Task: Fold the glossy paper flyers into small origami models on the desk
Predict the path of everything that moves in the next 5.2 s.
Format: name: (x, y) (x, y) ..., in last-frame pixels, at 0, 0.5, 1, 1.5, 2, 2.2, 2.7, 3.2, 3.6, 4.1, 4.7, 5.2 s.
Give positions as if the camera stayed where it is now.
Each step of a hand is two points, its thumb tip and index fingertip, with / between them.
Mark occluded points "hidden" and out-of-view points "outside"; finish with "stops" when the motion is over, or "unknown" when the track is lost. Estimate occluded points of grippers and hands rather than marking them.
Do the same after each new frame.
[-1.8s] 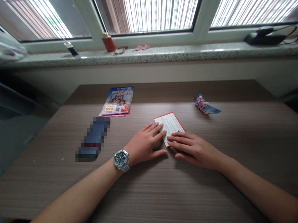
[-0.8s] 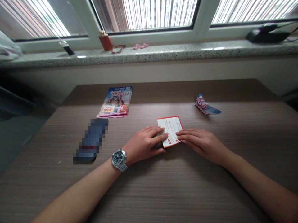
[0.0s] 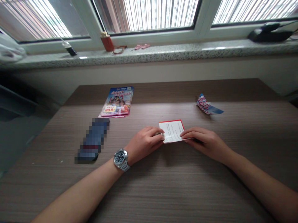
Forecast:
orange and white paper flyer: (172, 131) (174, 133) (176, 134) (175, 135) (175, 136) (175, 136) (178, 138) (179, 134) (180, 137) (180, 141) (187, 150) (185, 150)
left hand: (163, 142)/(163, 141) (163, 139)/(162, 139) (166, 139)/(162, 142) (165, 138)/(167, 126) (165, 137)/(165, 131) (165, 136)/(166, 129) (167, 138)/(167, 128) (167, 140)/(166, 136) (168, 143)/(167, 142) (171, 141)/(168, 141) (175, 150)/(174, 147) (173, 143)/(170, 142)
right hand: (188, 141)/(183, 141) (189, 138)/(185, 137) (186, 134)/(184, 129) (184, 134)/(181, 125) (184, 135)/(179, 127) (185, 135)/(180, 126) (184, 137)/(183, 132) (187, 134)/(189, 131) (186, 140)/(181, 128) (184, 143)/(182, 139) (184, 141)/(181, 138) (184, 139)/(182, 136)

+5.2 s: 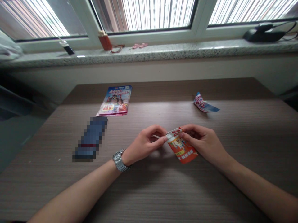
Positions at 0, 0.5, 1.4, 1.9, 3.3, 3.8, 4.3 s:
orange and white paper flyer: (181, 146) (178, 147) (182, 147) (183, 147) (176, 151) stops
left hand: (169, 140)/(167, 139) (167, 136)/(166, 133) (170, 142)/(167, 139) (170, 142)/(167, 142) (168, 137)/(167, 139) stops

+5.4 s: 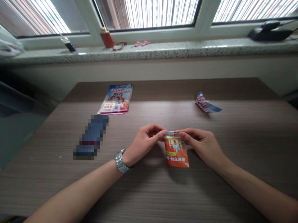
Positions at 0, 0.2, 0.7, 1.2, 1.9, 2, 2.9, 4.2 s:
orange and white paper flyer: (176, 149) (176, 149) (176, 150) (176, 153) (172, 157) (172, 157) (168, 153) (172, 149)
right hand: (179, 135)/(175, 134) (180, 135)/(175, 134) (179, 135)/(175, 134) (177, 137)/(174, 138) (175, 141)/(172, 144) (175, 141)/(172, 144) (175, 139)/(175, 141) (180, 135)/(177, 137)

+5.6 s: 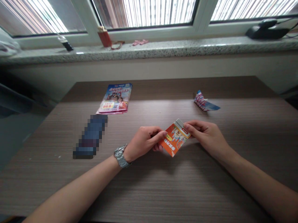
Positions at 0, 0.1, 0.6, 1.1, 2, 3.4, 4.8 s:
orange and white paper flyer: (175, 138) (175, 137) (173, 136) (177, 134) (171, 132) (168, 127) (167, 127)
left hand: (168, 134)/(166, 141) (168, 134)/(166, 141) (163, 131)/(166, 132) (164, 139)/(174, 132) (162, 131)/(163, 120) (169, 147)/(173, 133) (152, 153)/(160, 135)
right hand: (184, 126)/(182, 129) (184, 126)/(182, 129) (183, 127)/(180, 129) (185, 124)/(182, 122) (183, 128)/(181, 132) (180, 133)/(174, 124) (171, 143)/(168, 123)

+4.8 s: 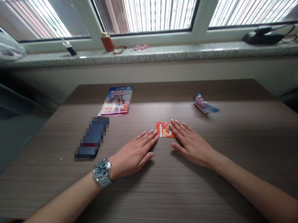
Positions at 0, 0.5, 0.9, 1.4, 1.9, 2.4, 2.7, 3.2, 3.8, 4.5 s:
orange and white paper flyer: (168, 129) (169, 133) (170, 131) (170, 131) (170, 131) (169, 128) (167, 124) stops
left hand: (153, 155)/(161, 137) (162, 156)/(169, 144) (164, 154)/(172, 142) (163, 153)/(171, 142) (164, 153)/(172, 142) (165, 148)/(171, 134) (170, 143)/(171, 129) (171, 140)/(170, 129) (168, 135)/(169, 130) (162, 131)/(167, 127)
right hand: (172, 145)/(169, 125) (173, 137)/(169, 127) (176, 136)/(171, 123) (182, 136)/(176, 122) (182, 136)/(176, 121) (181, 136)/(176, 122) (182, 137)/(175, 127) (182, 140)/(174, 133) (184, 141)/(175, 136) (182, 143)/(173, 137)

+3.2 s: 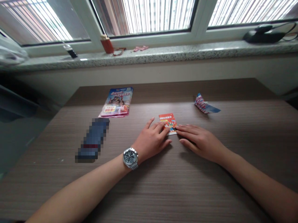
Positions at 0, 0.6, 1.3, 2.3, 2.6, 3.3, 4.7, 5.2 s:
orange and white paper flyer: (168, 124) (168, 127) (168, 126) (166, 125) (170, 127) (172, 130) stops
left hand: (171, 141)/(170, 130) (168, 136)/(169, 131) (162, 132)/(166, 128) (168, 138)/(170, 133) (170, 143)/(173, 136) (172, 151)/(180, 139) (173, 153)/(179, 141) (173, 153)/(179, 142)
right hand: (182, 141)/(174, 133) (184, 142)/(175, 137) (182, 144)/(173, 138) (186, 138)/(177, 134) (187, 140)/(180, 139) (181, 132)/(178, 132) (184, 145)/(175, 134) (183, 145)/(174, 133)

